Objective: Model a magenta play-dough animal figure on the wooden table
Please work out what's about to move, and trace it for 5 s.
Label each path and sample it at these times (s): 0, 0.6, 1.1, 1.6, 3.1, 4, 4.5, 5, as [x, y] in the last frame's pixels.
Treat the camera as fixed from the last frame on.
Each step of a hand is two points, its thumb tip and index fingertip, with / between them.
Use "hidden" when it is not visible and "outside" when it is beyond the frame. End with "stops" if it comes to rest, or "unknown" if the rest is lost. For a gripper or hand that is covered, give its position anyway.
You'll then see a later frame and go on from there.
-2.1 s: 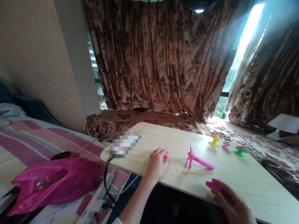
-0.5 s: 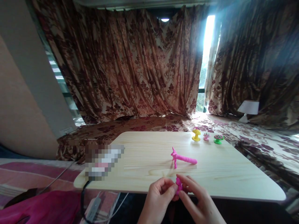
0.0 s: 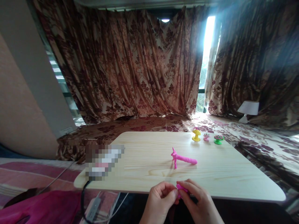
larger magenta play-dough piece: [180, 190] [199, 178] [184, 186] [179, 182] [172, 198] hidden hidden hidden
left hand: [179, 189]/[179, 193] [152, 155]/[153, 158] [185, 186]/[187, 181] [179, 181]/[182, 177] [167, 176]/[183, 171] [153, 172]/[162, 160] [161, 173]/[169, 162] [158, 175]/[172, 166]
right hand: [180, 190]/[175, 186] [201, 174]/[196, 170] [187, 184]/[187, 184] [184, 186]/[182, 187] [172, 187]/[160, 182] [144, 193]/[137, 179] [149, 193]/[149, 175] [159, 192]/[152, 173]

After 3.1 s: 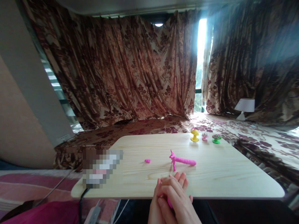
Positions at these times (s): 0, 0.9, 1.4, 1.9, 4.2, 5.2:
left hand: [165, 180]/[181, 173] [150, 177]/[160, 163] [159, 177]/[167, 165] [155, 179]/[170, 169] [162, 176]/[171, 163] unknown
right hand: [169, 191]/[157, 186] [141, 199]/[133, 185] [146, 199]/[145, 180] [157, 197]/[148, 178] [149, 186]/[140, 170] [149, 192]/[142, 176]

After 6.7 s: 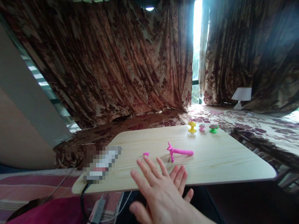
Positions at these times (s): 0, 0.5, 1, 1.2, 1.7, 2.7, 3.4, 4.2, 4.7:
left hand: [153, 177]/[174, 164] [155, 172]/[168, 161] [154, 174]/[171, 163] [145, 172]/[160, 160] [147, 172]/[162, 158] [148, 172]/[169, 161] [168, 178]/[184, 167] [167, 178]/[176, 176] unknown
right hand: [144, 194]/[136, 175] [140, 192]/[135, 171] [137, 195]/[132, 174] [150, 195]/[144, 173] [153, 203]/[144, 182] [151, 201]/[140, 191] [144, 184]/[143, 165] [176, 187]/[173, 181] [179, 189]/[174, 180]

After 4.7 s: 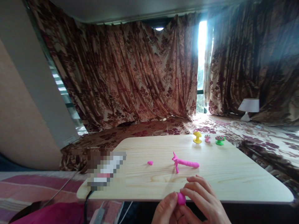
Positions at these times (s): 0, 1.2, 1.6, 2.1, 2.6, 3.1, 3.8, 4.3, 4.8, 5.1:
larger magenta play-dough piece: [181, 198] [184, 202] [184, 202] [184, 199] [217, 171] hidden hidden hidden hidden hidden
right hand: [185, 203]/[181, 193] [185, 204]/[178, 195] [186, 204]/[180, 195] [188, 203]/[179, 194] [217, 177]/[211, 168] [219, 174]/[214, 168] [220, 191]/[211, 179] [217, 166]/[213, 164] [218, 181]/[213, 169] [210, 163]/[207, 156]

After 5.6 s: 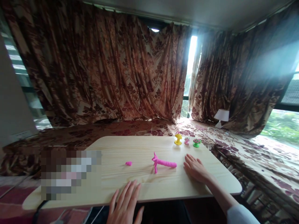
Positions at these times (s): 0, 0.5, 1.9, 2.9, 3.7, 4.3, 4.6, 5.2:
larger magenta play-dough piece: hidden hidden hidden hidden [190, 162] [188, 162] [188, 168] [187, 167]
left hand: [137, 204]/[142, 186] [138, 204]/[142, 185] [137, 181]/[135, 171] stops
right hand: [186, 163]/[185, 157] [191, 182]/[187, 171] [187, 175]/[184, 166] [183, 166]/[182, 158] [198, 152]/[194, 148] [190, 161]/[187, 154] [192, 177]/[187, 167] [190, 177]/[186, 165]

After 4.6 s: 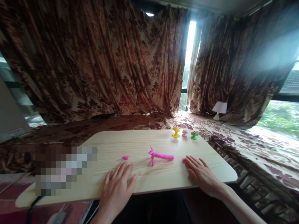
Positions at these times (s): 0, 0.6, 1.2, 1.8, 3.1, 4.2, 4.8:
larger magenta play-dough piece: [185, 161] [184, 159] [182, 155] [187, 153] [158, 183] [156, 183] [155, 182]
left hand: [134, 176]/[132, 165] [134, 176]/[132, 165] [133, 176]/[132, 165] [135, 176]/[132, 165] [151, 188]/[156, 181] [153, 186]/[155, 183] [157, 189]/[154, 184]
right hand: [188, 169]/[184, 159] [186, 168]/[183, 157] [183, 160]/[181, 151] [192, 155]/[187, 149] [164, 185]/[161, 187] [158, 175]/[155, 179] [159, 174]/[157, 174]

